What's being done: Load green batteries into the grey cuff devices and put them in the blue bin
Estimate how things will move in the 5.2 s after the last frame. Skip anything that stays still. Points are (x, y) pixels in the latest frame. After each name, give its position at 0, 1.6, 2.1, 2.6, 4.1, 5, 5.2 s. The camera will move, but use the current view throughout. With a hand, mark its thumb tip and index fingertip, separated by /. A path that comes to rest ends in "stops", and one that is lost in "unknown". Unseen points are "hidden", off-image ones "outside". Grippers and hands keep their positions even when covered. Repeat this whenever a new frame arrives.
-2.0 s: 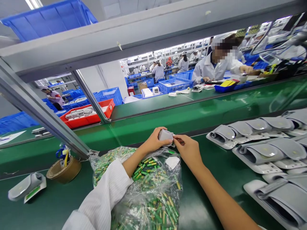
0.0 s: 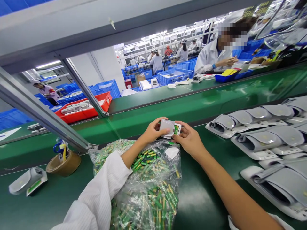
grey cuff device: (221, 126) (221, 126) (217, 130) (141, 143) (146, 153) stops
left hand: (171, 131)/(169, 121) (193, 108)/(188, 106) (218, 135)/(207, 125) (141, 142)/(143, 132) (149, 145)/(147, 143) (152, 146)/(149, 143) (152, 146)/(149, 143)
right hand: (170, 134)/(174, 122) (155, 158)/(154, 150) unknown

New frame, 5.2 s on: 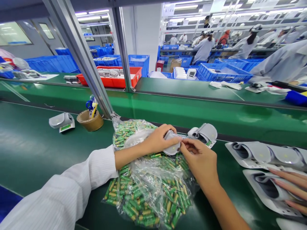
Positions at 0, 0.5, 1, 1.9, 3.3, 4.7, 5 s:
grey cuff device: (172, 142) (174, 142) (172, 135) (170, 137) (171, 143) hidden hidden
left hand: (182, 139)/(177, 135) (184, 137)/(177, 135) (175, 125)/(171, 127) (174, 126)/(171, 128) (178, 131)/(173, 132) unknown
right hand: (181, 142)/(181, 142) (182, 146)/(180, 147) (181, 146)/(177, 142) (184, 149)/(182, 144) (173, 148)/(181, 131) unknown

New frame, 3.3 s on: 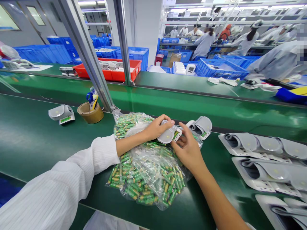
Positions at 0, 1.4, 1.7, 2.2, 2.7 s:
grey cuff device: (169, 132) outside outside outside outside
right hand: (170, 137)/(178, 122) outside outside unknown

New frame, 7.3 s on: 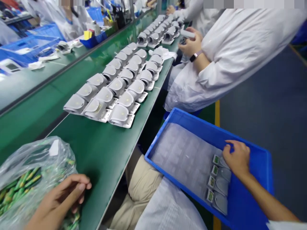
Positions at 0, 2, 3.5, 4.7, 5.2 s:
grey cuff device: (75, 104) (64, 126) (64, 144) (64, 141) (65, 140)
green battery: hidden hidden hidden (42, 183) (44, 174)

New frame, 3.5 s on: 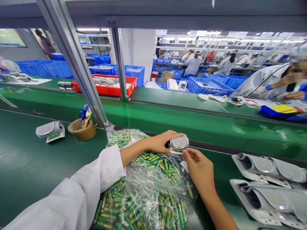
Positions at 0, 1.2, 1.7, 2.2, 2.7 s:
left hand: (170, 153)/(186, 134) (175, 153)/(186, 135) (178, 155)/(185, 136) (176, 154)/(183, 137) (175, 155)/(179, 138)
right hand: (183, 149)/(184, 150) (180, 167)/(177, 168) (182, 163)/(182, 164) (182, 153)/(185, 151) (180, 154)/(183, 152)

